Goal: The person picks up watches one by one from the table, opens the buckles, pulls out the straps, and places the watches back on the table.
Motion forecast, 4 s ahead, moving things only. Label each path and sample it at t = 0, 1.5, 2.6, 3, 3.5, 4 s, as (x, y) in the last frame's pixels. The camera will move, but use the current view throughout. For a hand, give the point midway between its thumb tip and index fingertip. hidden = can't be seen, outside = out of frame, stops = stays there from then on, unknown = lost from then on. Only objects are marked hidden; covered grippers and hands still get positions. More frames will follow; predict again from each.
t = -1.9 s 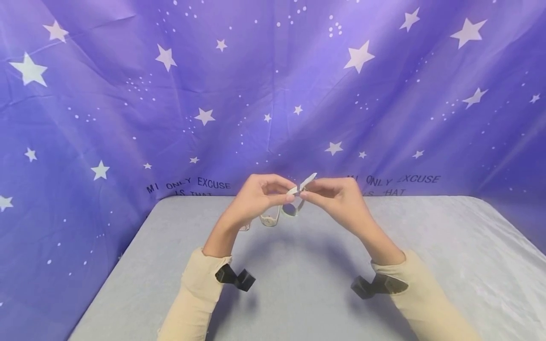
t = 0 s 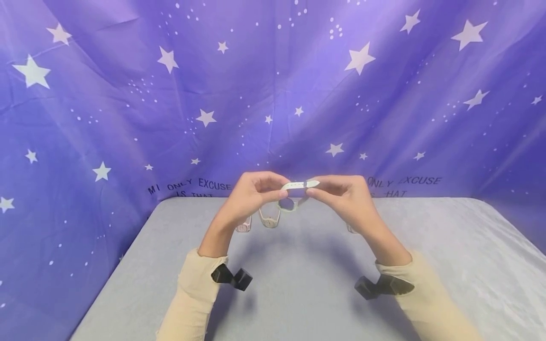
left hand: (293, 192) (284, 176) (291, 178) (289, 174) (291, 176) (285, 173)
right hand: (312, 189) (321, 175) (325, 174) (319, 172) (321, 175) (318, 177)

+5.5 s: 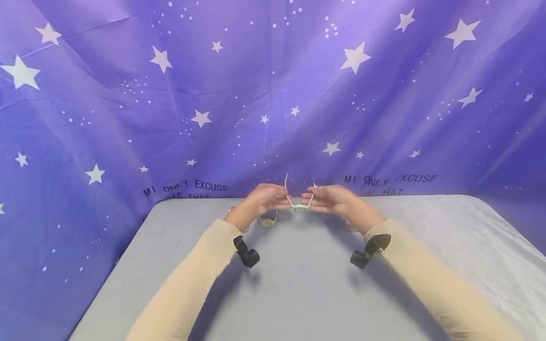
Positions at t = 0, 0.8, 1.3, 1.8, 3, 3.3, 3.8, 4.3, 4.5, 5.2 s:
mint green watch: (299, 207) (298, 221) stops
left hand: (292, 192) (291, 208) (289, 209) (285, 208) (284, 209) (283, 207) (283, 208) (285, 206) (284, 205) (291, 201)
right hand: (311, 191) (307, 206) (305, 208) (307, 207) (307, 209) (307, 208) (307, 208) (308, 208) (308, 208) (313, 200)

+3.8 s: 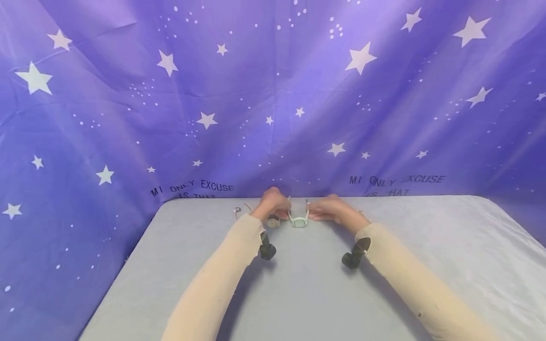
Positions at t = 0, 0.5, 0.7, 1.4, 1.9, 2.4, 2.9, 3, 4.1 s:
left hand: (288, 209) (289, 207) (288, 205) (296, 202) (334, 199) (358, 208) (361, 217) (361, 217) (360, 223)
right hand: (312, 208) (313, 208) (313, 209) (318, 201) (340, 190) (360, 200) (365, 214) (366, 214) (369, 221)

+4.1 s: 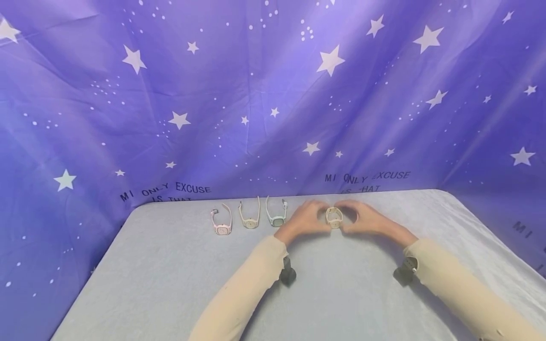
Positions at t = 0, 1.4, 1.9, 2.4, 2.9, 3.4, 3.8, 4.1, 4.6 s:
cream watch: (334, 218) (333, 218) (333, 218) (332, 212) (322, 191) (306, 175) (290, 182) (282, 189) (277, 196)
left hand: (335, 219) (332, 218) (332, 221) (331, 214) (319, 194) (303, 177) (287, 184) (278, 191) (273, 197)
right hand: (344, 217) (343, 218) (344, 218) (341, 214) (332, 191) (319, 175) (301, 184) (292, 191) (289, 196)

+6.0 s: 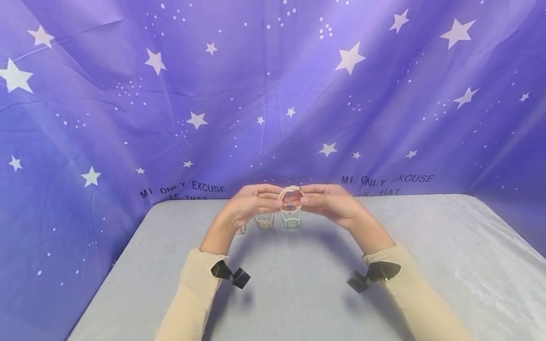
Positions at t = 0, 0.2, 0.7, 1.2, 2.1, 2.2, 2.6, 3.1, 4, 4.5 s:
cream watch: (291, 199) (292, 200) (290, 205) (292, 210) stops
left hand: (288, 199) (291, 200) (291, 203) (294, 208) stops

